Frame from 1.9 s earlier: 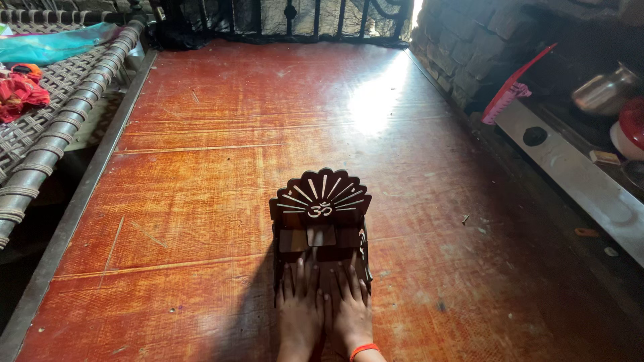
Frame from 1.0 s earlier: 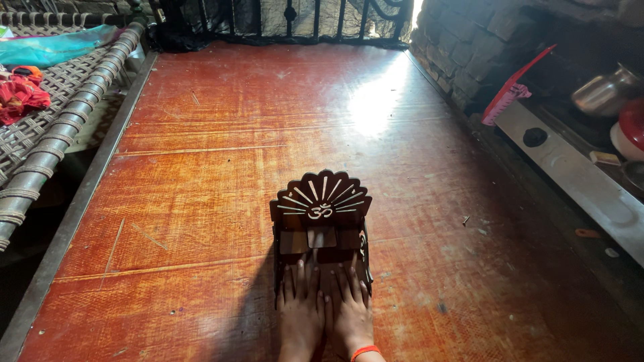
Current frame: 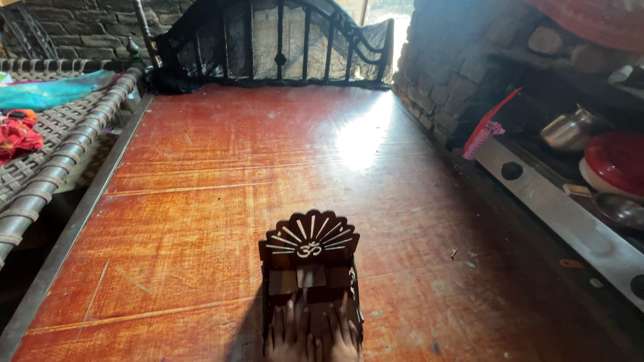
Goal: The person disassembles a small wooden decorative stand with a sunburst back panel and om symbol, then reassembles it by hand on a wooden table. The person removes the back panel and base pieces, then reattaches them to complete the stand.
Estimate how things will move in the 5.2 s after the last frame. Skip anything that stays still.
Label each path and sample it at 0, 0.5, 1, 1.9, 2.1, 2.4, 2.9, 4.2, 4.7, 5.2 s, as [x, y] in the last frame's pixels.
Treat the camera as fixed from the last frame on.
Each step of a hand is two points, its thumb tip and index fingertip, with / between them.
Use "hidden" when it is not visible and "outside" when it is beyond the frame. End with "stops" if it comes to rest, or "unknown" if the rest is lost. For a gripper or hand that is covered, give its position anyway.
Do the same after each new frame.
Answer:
right hand: [317, 334]/[324, 310] [316, 328]/[323, 310] [308, 327]/[312, 314] [302, 326]/[303, 321] [307, 333]/[305, 322] [311, 338]/[308, 323] [316, 347]/[309, 324] [315, 336]/[320, 307] stops

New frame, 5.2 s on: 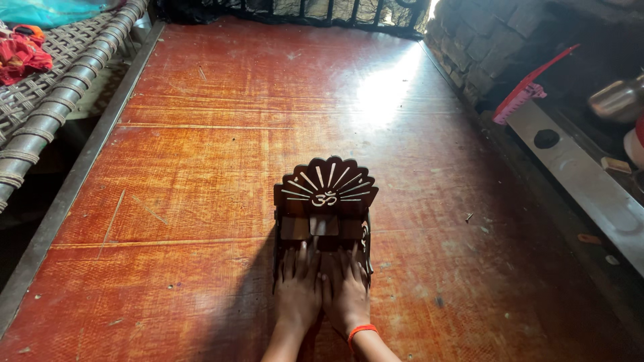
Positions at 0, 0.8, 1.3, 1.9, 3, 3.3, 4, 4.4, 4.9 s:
left hand: [320, 276]/[314, 248] [323, 264]/[315, 238] [311, 253]/[308, 238] [318, 259]/[314, 235] [316, 264]/[313, 240] [314, 263]/[313, 240] [312, 261]/[310, 238] [313, 258]/[311, 235] [314, 254]/[312, 230]
right hand: [326, 277]/[334, 254] [325, 266]/[328, 243] [326, 259]/[326, 241] [318, 266]/[321, 241] [320, 265]/[324, 241] [319, 265]/[323, 241] [317, 262]/[321, 239] stops

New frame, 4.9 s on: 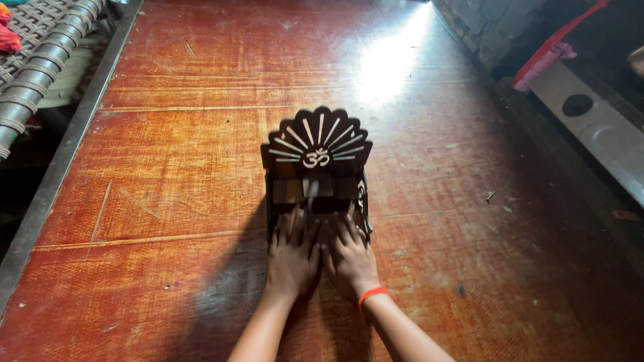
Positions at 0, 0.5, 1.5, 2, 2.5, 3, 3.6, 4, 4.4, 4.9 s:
left hand: [321, 244]/[317, 216] [319, 239]/[315, 212] [316, 250]/[311, 230] [307, 258]/[302, 250] [309, 257]/[306, 236] [322, 248]/[303, 217] [324, 248]/[305, 215] [323, 249]/[306, 217] stops

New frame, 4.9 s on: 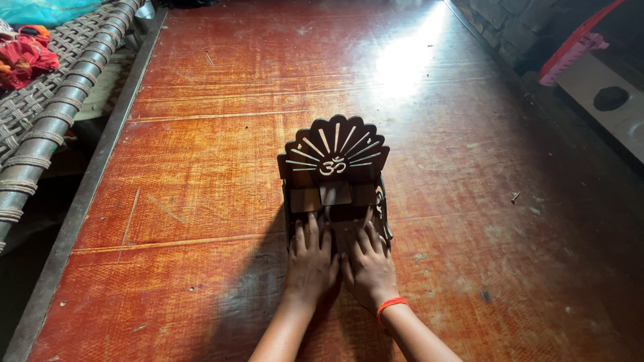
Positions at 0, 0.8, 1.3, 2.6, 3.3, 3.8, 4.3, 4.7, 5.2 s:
small wooden stand with sunburst om back panel: [334, 199] [330, 211] [327, 212] [329, 231] [326, 219] stops
left hand: [339, 255]/[324, 226] [348, 278]/[333, 248] [346, 256]/[336, 255] [316, 274]/[285, 252] [313, 272]/[298, 265] [300, 272]/[297, 262] [300, 271]/[297, 262] [302, 270]/[297, 262] [307, 274]/[303, 264]
right hand: [344, 256]/[349, 231] [367, 244]/[352, 225] [358, 235]/[346, 218] [362, 238]/[346, 220] [332, 229]/[337, 230] [323, 275]/[322, 260] [316, 270]/[319, 260] [315, 270]/[321, 259] [359, 265]/[360, 246]

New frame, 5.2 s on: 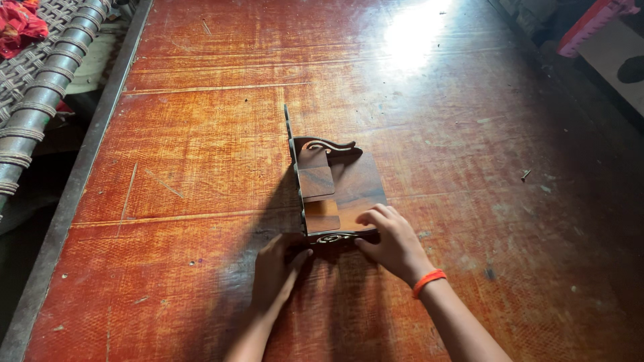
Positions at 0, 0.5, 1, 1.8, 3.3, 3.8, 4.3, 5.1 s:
left hand: [308, 250]/[305, 240] [304, 246]/[301, 239] [303, 246]/[300, 242] [321, 261]/[314, 256] [358, 236]/[345, 211] [357, 234]/[346, 220] [354, 234]/[345, 223] [340, 286]/[330, 276]
right hand: [361, 242]/[362, 222] [376, 242]/[378, 226] [363, 241]/[371, 226] [352, 246]/[363, 243] [370, 241]/[374, 225] [371, 240]/[374, 225] [369, 228]/[373, 228] [363, 263]/[374, 252]

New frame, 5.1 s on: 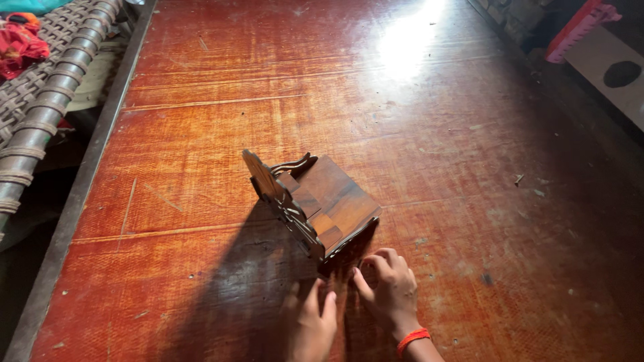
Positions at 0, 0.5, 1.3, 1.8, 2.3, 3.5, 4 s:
left hand: [334, 294]/[324, 285] [310, 266]/[305, 262] [298, 264]/[296, 258] [296, 265]/[295, 259] [299, 264]/[293, 259] [305, 266]/[296, 257] [306, 267]/[297, 260]
right hand: [357, 271]/[368, 260] [359, 245]/[364, 216] [347, 253]/[346, 239] [350, 251]/[348, 242] stops

